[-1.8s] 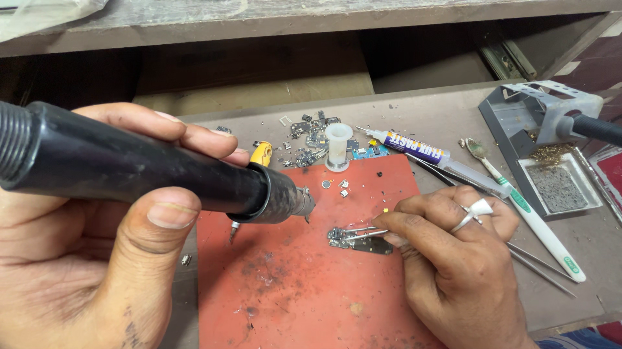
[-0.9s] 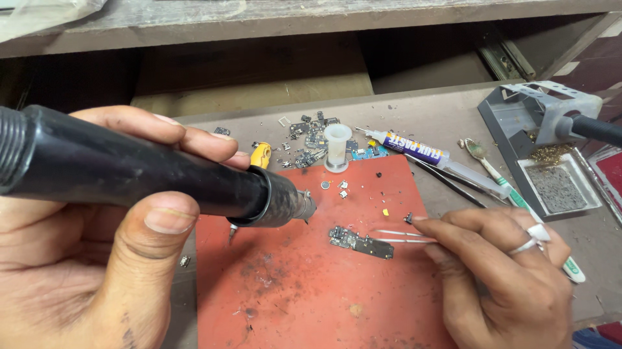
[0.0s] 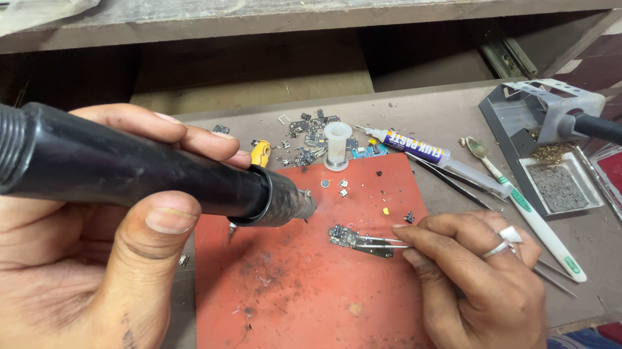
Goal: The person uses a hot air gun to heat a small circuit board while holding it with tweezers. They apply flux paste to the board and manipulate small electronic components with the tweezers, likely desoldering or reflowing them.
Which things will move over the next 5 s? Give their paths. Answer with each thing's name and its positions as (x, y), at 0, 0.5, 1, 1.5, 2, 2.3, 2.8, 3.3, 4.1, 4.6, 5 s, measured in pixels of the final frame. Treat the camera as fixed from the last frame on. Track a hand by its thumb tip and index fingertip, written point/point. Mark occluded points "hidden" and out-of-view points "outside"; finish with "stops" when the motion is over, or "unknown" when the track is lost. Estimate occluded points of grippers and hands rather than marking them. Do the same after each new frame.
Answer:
black hot air gun: (155, 171) (155, 171) (157, 172) (155, 173) (162, 174) (162, 175) (158, 174) (155, 171) (142, 171) stops
curved metal tweezers: (393, 243) (383, 229) (369, 232) (370, 224) (404, 254) (414, 244) (407, 244) (418, 249) (417, 214) (417, 217) (376, 225)
small narrow black circuit board: (360, 242) (360, 242) (350, 243) (347, 240) (345, 240) (345, 240) (343, 234) stops
left hand: (193, 182)/(167, 128) (194, 185)/(167, 131) (199, 186)/(170, 130) (195, 185)/(165, 132) (198, 184)/(171, 129) (200, 184)/(172, 129) (194, 183)/(172, 128) (194, 178)/(166, 129) (179, 157)/(142, 122) (185, 162)/(149, 123) (183, 165)/(149, 123)
right hand: (407, 249)/(406, 230) (399, 237)/(398, 218) (399, 243)/(383, 225) (394, 231)/(383, 219) (429, 262)/(423, 247) (437, 254)/(433, 240) (437, 251)/(430, 237) (438, 262)/(433, 238) (433, 230)/(437, 213) (431, 230)/(435, 215) (394, 240)/(394, 223)

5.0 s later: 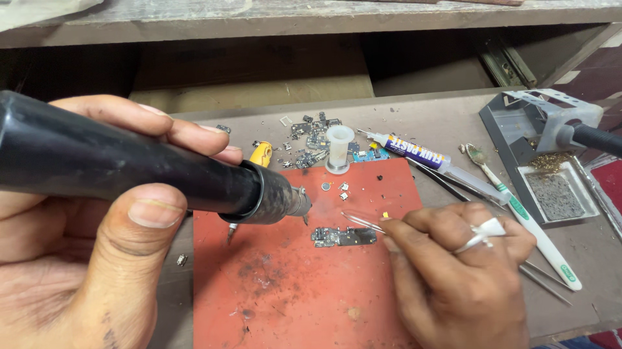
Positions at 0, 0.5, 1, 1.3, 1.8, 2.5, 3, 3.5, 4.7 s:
curved metal tweezers: (375, 228) (378, 226) (388, 222) (390, 214) (396, 220) (393, 224) (392, 224) (392, 222) (369, 226)
left hand: (185, 163)/(152, 120) (185, 176)/(158, 119) (189, 160)/(158, 116) (187, 159)/(156, 115) (182, 158)/(152, 114) (186, 157)/(157, 115) (187, 159)/(156, 115) (190, 160)/(159, 118) (190, 176)/(166, 122)
right hand: (394, 244)/(394, 226) (415, 251)/(400, 220) (424, 246)/(400, 219) (425, 226)/(402, 214) (412, 227)/(417, 214) (411, 236)/(414, 223) (410, 237)/(413, 223) (409, 233)/(415, 221) (383, 232)/(384, 222)

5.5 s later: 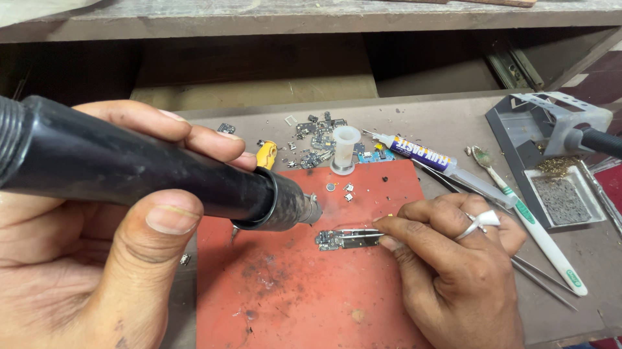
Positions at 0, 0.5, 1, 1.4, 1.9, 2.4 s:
left hand: (196, 180)/(172, 126) (197, 183)/(172, 128) (198, 181)/(174, 129) (196, 180)/(174, 128) (203, 169)/(173, 127) (196, 181)/(172, 128)

